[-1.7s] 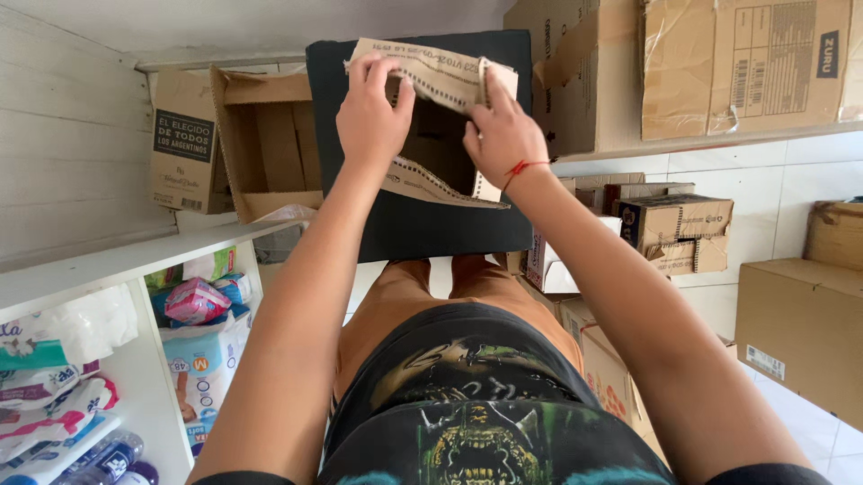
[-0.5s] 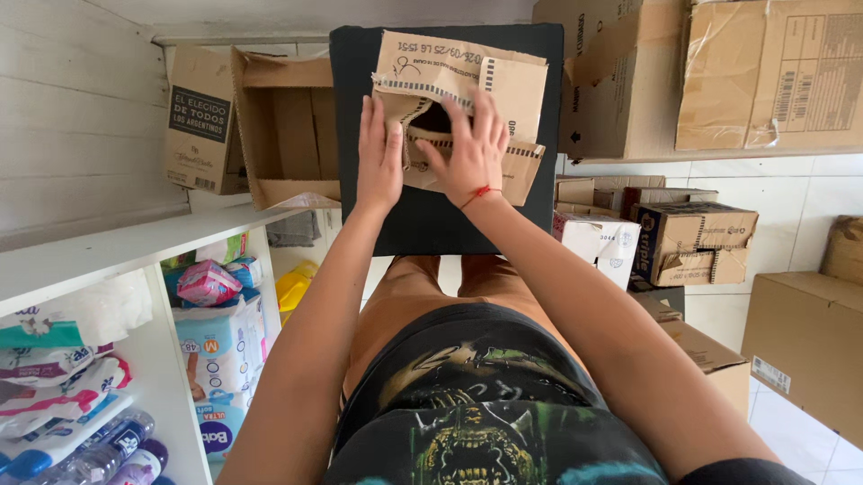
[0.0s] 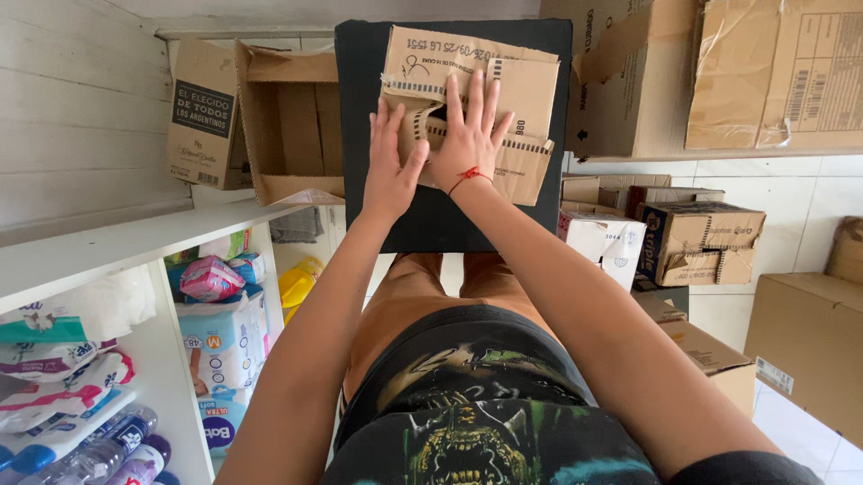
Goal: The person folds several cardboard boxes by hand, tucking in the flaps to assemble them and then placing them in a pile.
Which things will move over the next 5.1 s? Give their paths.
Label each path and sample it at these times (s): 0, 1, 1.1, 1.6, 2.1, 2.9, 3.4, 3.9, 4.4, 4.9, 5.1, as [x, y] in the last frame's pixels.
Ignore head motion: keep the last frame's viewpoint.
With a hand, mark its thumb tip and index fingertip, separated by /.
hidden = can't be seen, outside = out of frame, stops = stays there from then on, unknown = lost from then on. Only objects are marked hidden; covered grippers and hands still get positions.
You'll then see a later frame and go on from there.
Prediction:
small brown cardboard box with black dashed print: [469, 115] [494, 132] [512, 150] [660, 283] [648, 285] [653, 278] stops
brown Zuru cardboard box: [778, 75] [778, 75] [778, 75] [778, 75] [778, 75] [778, 75] outside outside [638, 68] [542, 154] [531, 148]
left hand: [423, 143]/[399, 105] [431, 96]/[414, 109] [463, 105]/[439, 119] [676, 229]/[645, 211] [656, 239]/[652, 224] [627, 227]/[641, 208] [583, 109]/[585, 76] [662, 124]/[651, 99] outside [431, 198]/[350, 138] [397, 196]/[360, 155]
right hand: [433, 142]/[453, 72] [564, 150]/[566, 144] [580, 175]/[579, 169] [675, 336]/[653, 329] [638, 321]/[629, 331] [641, 266]/[693, 273] [755, 125]/[770, 149] [784, 119]/[783, 140] [663, 172]/[668, 148] [669, 130]/[743, 49] [606, 151]/[703, 57]

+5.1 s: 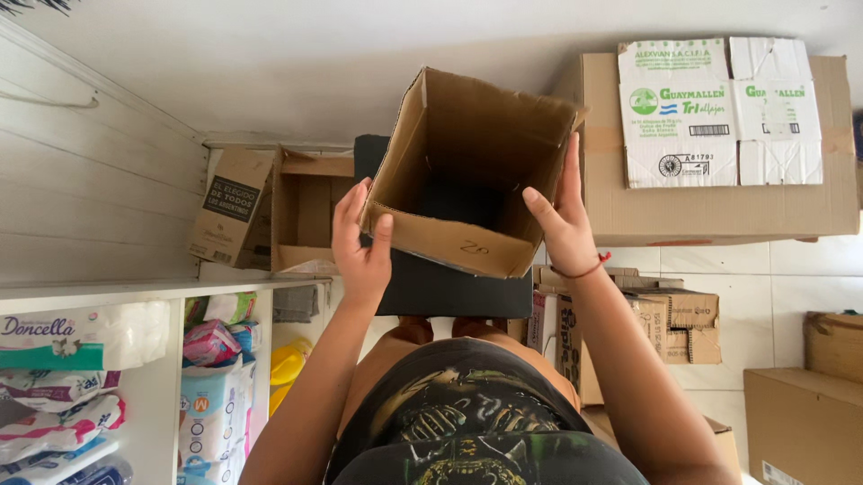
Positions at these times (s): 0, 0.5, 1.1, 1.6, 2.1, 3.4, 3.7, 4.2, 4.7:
brown Zuru cardboard box: [472, 172] [462, 167] [463, 169] [485, 171] [487, 163] [490, 184] [500, 184] [497, 193] [484, 190]
left hand: [388, 214]/[366, 183] [382, 204]/[359, 170] [381, 189]/[374, 161] [408, 186]/[401, 163] [388, 192]/[383, 174] [478, 97]/[507, 109] [476, 102]/[491, 119] [486, 117]/[506, 137] [424, 160]/[436, 127]
right hand: [530, 191]/[578, 135] [522, 249]/[501, 220] [527, 268]/[518, 269] [485, 250]/[477, 243] [496, 222]/[523, 191] [498, 169]/[518, 184] [527, 172]/[538, 190] [521, 164]/[528, 185] [528, 182]/[546, 139]

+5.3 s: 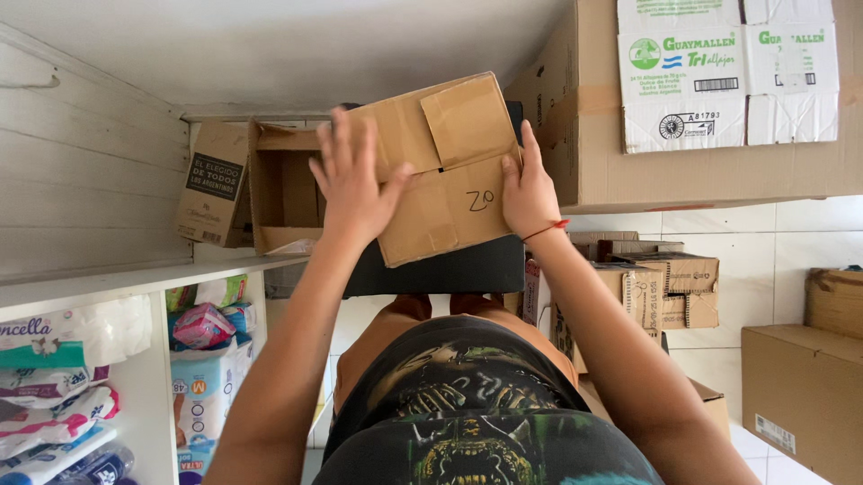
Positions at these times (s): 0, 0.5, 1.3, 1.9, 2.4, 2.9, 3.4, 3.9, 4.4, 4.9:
brown Zuru cardboard box: [434, 168] [434, 154] [449, 189] [448, 182] [455, 180] [459, 180] [455, 177] [452, 182] stops
left hand: [410, 162]/[371, 120] [327, 86]/[368, 107] [376, 166]/[373, 139] [402, 252]/[397, 232] [397, 245]/[402, 239] [483, 132]/[486, 134] [502, 102]/[485, 107] [473, 173]/[485, 161] [431, 178]/[432, 170] [421, 267]/[438, 257]
right hand: [508, 163]/[526, 123] [520, 114]/[491, 113] [533, 160]/[512, 147] [463, 165]/[438, 109] [449, 176]/[414, 165] [540, 142]/[530, 85] [494, 160]/[475, 125] [513, 193]/[517, 173] [471, 232]/[473, 223] [491, 251]/[517, 211]

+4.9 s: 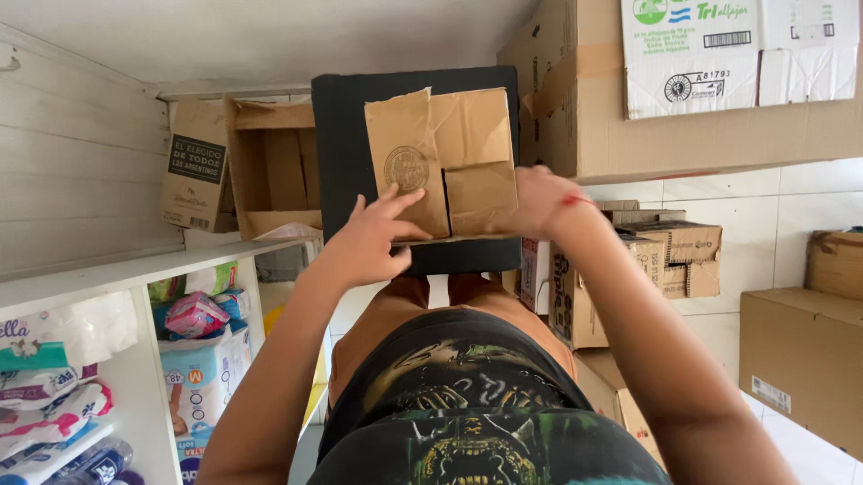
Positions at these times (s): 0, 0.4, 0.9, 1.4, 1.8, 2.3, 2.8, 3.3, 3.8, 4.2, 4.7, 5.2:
brown Zuru cardboard box: [442, 164] [444, 169] [438, 152] [432, 150] [446, 141] [435, 146] [454, 150] [506, 204] [722, 323] [841, 336] [757, 295] [730, 288]
left hand: [410, 254]/[428, 241] [405, 267]/[439, 250] [398, 218]/[398, 213] [401, 199]/[358, 156] [480, 221]/[485, 182] [415, 219]/[392, 181] [403, 172]/[386, 139] [513, 182]/[470, 165] [793, 315]/[755, 259] outside [790, 284]/[803, 256] [756, 282]/[774, 257]
right hand: [485, 233]/[512, 188] [474, 229]/[478, 160] [483, 203]/[478, 146] [441, 201]/[477, 145] [462, 187]/[487, 143] [455, 201]/[476, 163] [513, 136]/[521, 133] [567, 225]/[567, 225] [791, 408]/[792, 396] outside [786, 344]/[783, 355] [737, 317]/[742, 333]

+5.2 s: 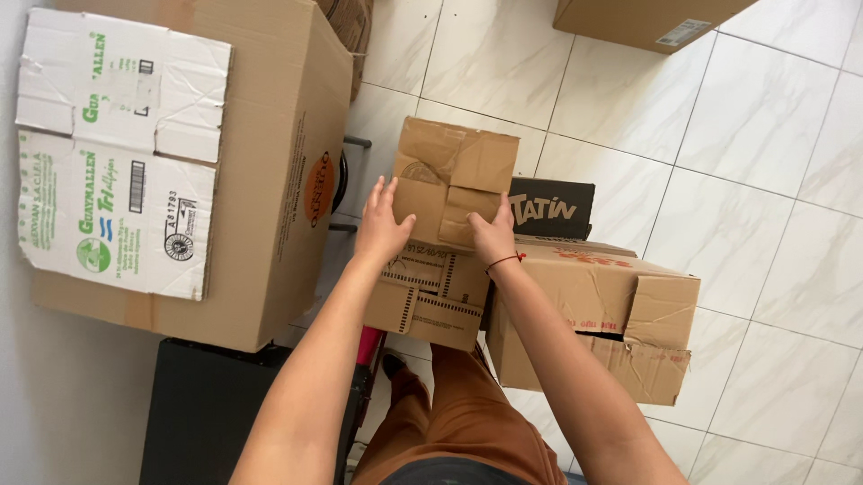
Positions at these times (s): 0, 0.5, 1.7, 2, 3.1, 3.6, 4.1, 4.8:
white Guaymallen cardboard box: [121, 152] [121, 152] [182, 480] outside outside outside outside outside
left hand: [413, 218]/[395, 180] [231, 283]/[196, 272] outside outside outside outside outside outside
right hand: [468, 217]/[502, 193] [326, 261]/[336, 215] outside outside outside outside outside outside

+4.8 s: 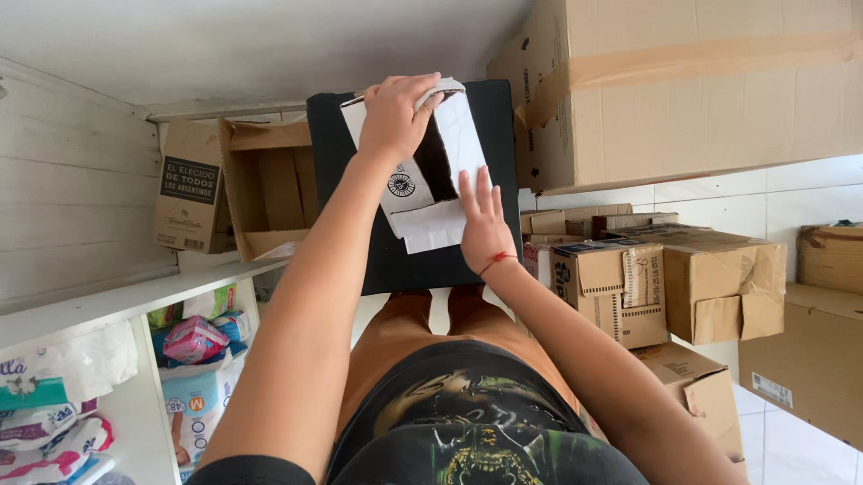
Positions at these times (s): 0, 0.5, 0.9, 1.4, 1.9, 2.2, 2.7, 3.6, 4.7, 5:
white Guaymallen cardboard box: [421, 164] [427, 157] [442, 146] [436, 130] [411, 168] [414, 170] [417, 166] [411, 178] [402, 171] [413, 176]
left hand: [437, 93]/[440, 77] [447, 147]/[455, 116] [386, 91]/[392, 122] [383, 188]/[349, 138] [356, 196]/[341, 172] [402, 203]/[386, 162] [446, 242]/[447, 176] [440, 238]/[444, 210] [381, 166]/[351, 136] [358, 166]/[347, 153]
right hand: [489, 234]/[464, 174] [446, 204]/[471, 161] [506, 176]/[478, 178] [533, 138]/[510, 120] [490, 222]/[475, 185] [490, 228]/[470, 180] [501, 233]/[484, 180] [447, 202]/[455, 196] [450, 183]/[477, 157] [456, 173]/[475, 171]

